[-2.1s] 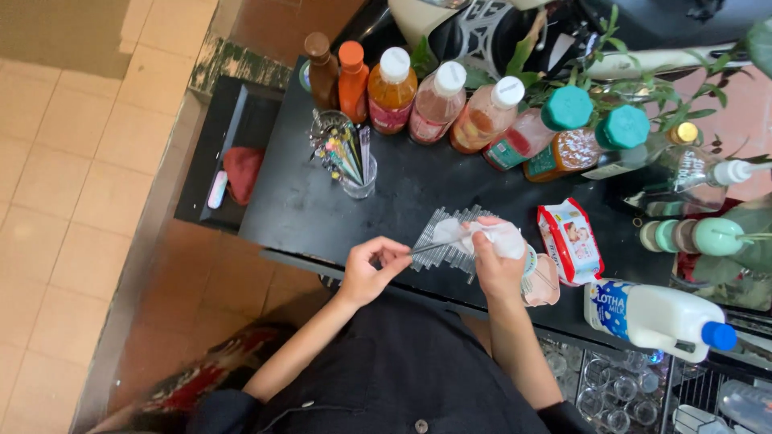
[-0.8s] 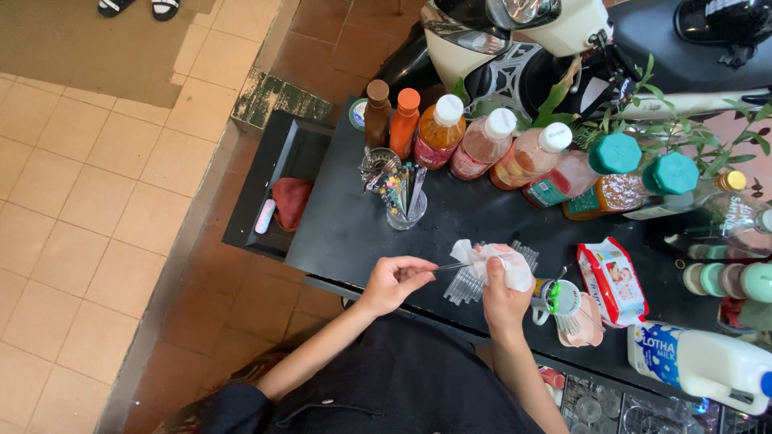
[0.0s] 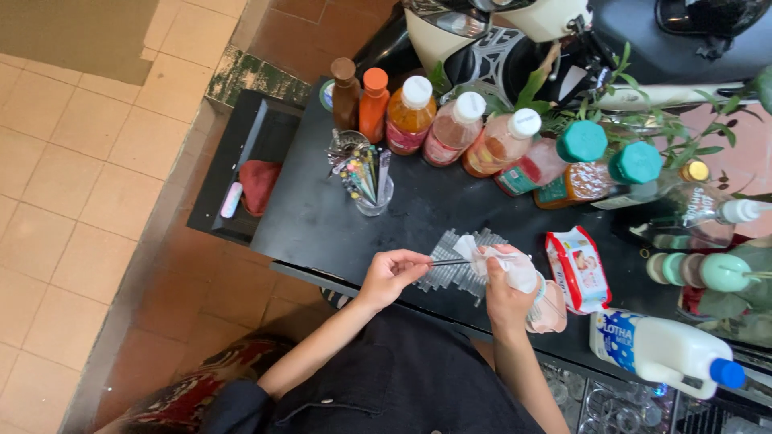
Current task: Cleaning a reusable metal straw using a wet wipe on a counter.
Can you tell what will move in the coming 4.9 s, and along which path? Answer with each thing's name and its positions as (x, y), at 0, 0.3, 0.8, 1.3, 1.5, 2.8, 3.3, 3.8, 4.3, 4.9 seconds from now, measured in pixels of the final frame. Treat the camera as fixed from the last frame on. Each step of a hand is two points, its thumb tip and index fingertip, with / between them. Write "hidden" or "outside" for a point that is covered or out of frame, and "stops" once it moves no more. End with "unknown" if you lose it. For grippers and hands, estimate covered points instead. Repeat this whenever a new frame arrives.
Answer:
white wet wipe: (507, 266) (487, 271) (465, 255) (460, 249) (444, 249) (512, 261) (468, 251) (415, 260) (452, 282) (514, 281)
metal straw: (461, 262) (489, 262) (455, 251) (420, 257) (416, 249) (463, 270) (415, 254) (405, 254) (435, 276) (475, 287)
left hand: (422, 263)/(430, 260) (446, 276)/(448, 268) (413, 270)/(420, 263) (385, 271)/(390, 264) (384, 265)/(390, 258) (434, 289)/(433, 283) (383, 267)/(384, 261) (385, 273)/(385, 262) (407, 291)/(408, 283) (451, 301)/(453, 295)
right hand: (490, 257)/(496, 247) (470, 269)/(469, 258) (450, 254)/(447, 242) (465, 240)/(455, 235) (432, 244)/(427, 236) (515, 252)/(511, 243) (459, 246)/(458, 234) (397, 265)/(394, 257) (439, 279)/(432, 271) (503, 282)/(501, 265)

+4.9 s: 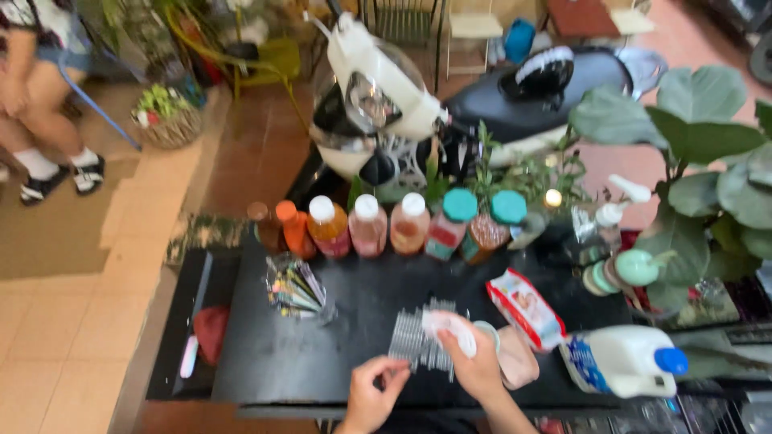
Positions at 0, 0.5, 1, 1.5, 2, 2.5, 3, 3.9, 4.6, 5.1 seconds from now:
white wet wipe: (451, 329) (409, 350) (383, 371) (403, 352) (494, 352) (558, 363) (578, 373) (429, 326) (353, 343) (372, 347)
metal straw: (421, 347) (401, 349) (378, 360) (367, 359) (367, 342) (385, 318) (394, 309) stops
metal straw: hidden hidden hidden hidden hidden hidden hidden (407, 320) (344, 340) (366, 341)
left hand: (405, 369)/(406, 362) (387, 373)/(385, 366) (354, 381)/(355, 374) (347, 368)/(353, 362) (349, 362)/(350, 361) (386, 347)/(369, 328) (493, 328)/(499, 318) (372, 336)/(373, 334) (335, 357)/(337, 353) (347, 355)/(353, 359)
right hand: (442, 333)/(436, 318) (399, 357)/(394, 344) (371, 372)/(369, 364) (394, 354)/(388, 345) (499, 348)/(496, 339) (563, 360)/(561, 348) (583, 373)/(578, 360) (440, 319)/(431, 302) (340, 346)/(337, 338) (367, 347)/(361, 337)

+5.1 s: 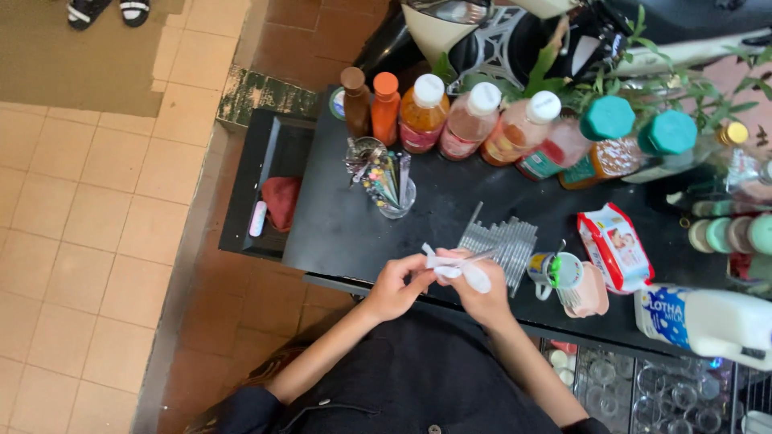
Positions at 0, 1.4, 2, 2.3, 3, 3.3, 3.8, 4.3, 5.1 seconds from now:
white wet wipe: (461, 269) (476, 259) (443, 276) (494, 280) (526, 268) (511, 263) (476, 256) (499, 273) (499, 274)
metal straw: (456, 263) (460, 261) (430, 272) (455, 273) (489, 274) (487, 273) (465, 272) (452, 271) (446, 268)
left hand: (435, 275)/(440, 278) (443, 274)/(450, 278) (411, 280)/(413, 269) (419, 271)/(430, 265) (470, 289)/(466, 282) (478, 293)/(468, 286) (454, 288)/(459, 283) (423, 279)/(419, 274) (405, 270)/(408, 264)
right hand: (455, 268)/(449, 256) (457, 265)/(449, 254) (427, 276)/(424, 264) (476, 272)/(474, 262) (511, 268)/(507, 254) (498, 267)/(496, 255) (465, 267)/(459, 259) (478, 269)/(476, 258) (499, 272)/(501, 263)

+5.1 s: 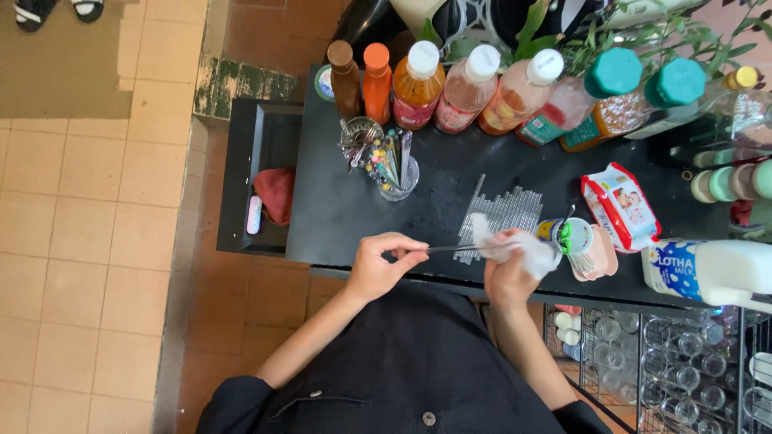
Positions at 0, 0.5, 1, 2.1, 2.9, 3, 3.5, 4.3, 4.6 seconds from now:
white wet wipe: (516, 248) (531, 237) (544, 252) (531, 226) (441, 230) (430, 240) (540, 217) (502, 222) (498, 194)
metal straw: (463, 248) (483, 241) (556, 247) (471, 238) (445, 223) (451, 231) (506, 219) (509, 207) (464, 212)
left hand: (424, 255)/(426, 248) (453, 249)/(454, 248) (506, 251)/(508, 262) (436, 243)/(442, 255) (402, 235)/(392, 232) (405, 235)/(394, 234) (466, 223)/(474, 229) (490, 229)/(475, 232) (448, 225)/(445, 218)
right hand: (516, 247)/(517, 237) (514, 235)/(513, 226) (527, 253)/(521, 246) (533, 230)/(523, 216) (434, 227)/(430, 220) (417, 244)/(416, 235) (537, 210)/(528, 202) (487, 226)/(483, 220) (487, 192)/(481, 184)

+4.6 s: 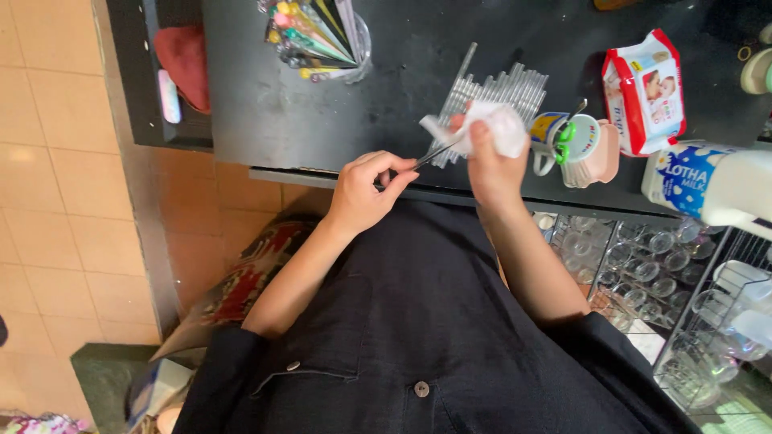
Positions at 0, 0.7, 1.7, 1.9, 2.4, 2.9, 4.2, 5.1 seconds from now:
white wet wipe: (487, 129) (619, 211) (685, 205) (660, 195) (491, 185) (427, 174) (538, 218) (520, 216)
metal straw: (439, 151) (425, 114) (439, 136) stops
metal straw: hidden hidden hidden (578, 156) (430, 191) (379, 191) (556, 203) (520, 219)
left hand: (413, 173)/(409, 162) (410, 155)/(394, 144) (568, 183)/(576, 174) (570, 178)/(572, 174) (375, 195)/(369, 188) (350, 203)/(348, 203) (498, 216)/(506, 228) (469, 227)/(468, 227)
right hand: (472, 126)/(468, 110) (644, 223)/(647, 196) (701, 209)/(697, 185) (678, 198)/(669, 171) (493, 187)/(488, 155) (414, 168)/(411, 153) (516, 218)/(510, 205) (508, 210)/(500, 197)

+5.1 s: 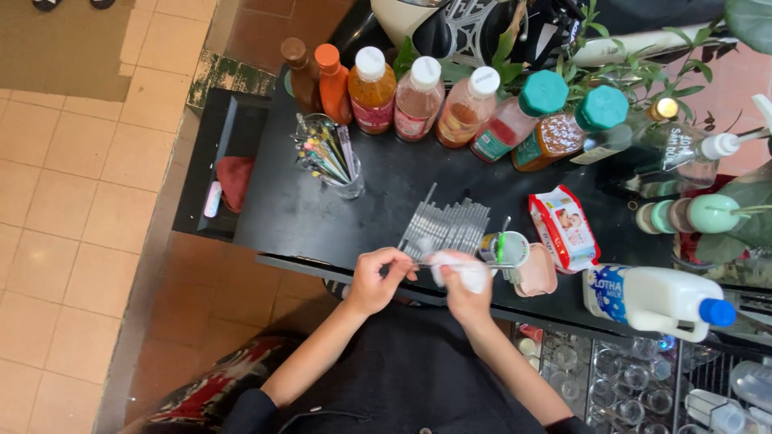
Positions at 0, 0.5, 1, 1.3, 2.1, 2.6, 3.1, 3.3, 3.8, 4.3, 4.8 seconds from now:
white wet wipe: (460, 270) (427, 235) (387, 252) (475, 248) (482, 239) (397, 233) (398, 231) (375, 240) (493, 235) (496, 225) (383, 232)
metal straw: (456, 266) (374, 245) (405, 237) (430, 250) (433, 247) (383, 226) (370, 229) (398, 225) (448, 238) (444, 235) (392, 221)
left hand: (413, 262)/(414, 266) (345, 257)/(337, 251) (368, 258)/(355, 254) (397, 256)/(398, 253) (406, 256)/(400, 247) (348, 244)/(339, 238) (334, 234)/(335, 234) (356, 235)/(361, 234) (422, 247)/(419, 240) (420, 245)/(418, 241) (347, 234)/(351, 234)
right hand: (450, 264)/(445, 256) (439, 223)/(433, 218) (378, 251)/(375, 243) (489, 241)/(476, 234) (481, 231)/(476, 224) (391, 229)/(389, 219) (392, 227)/(390, 221) (364, 236)/(355, 231) (488, 229)/(486, 218) (483, 223)/(479, 215) (373, 231)/(369, 224)

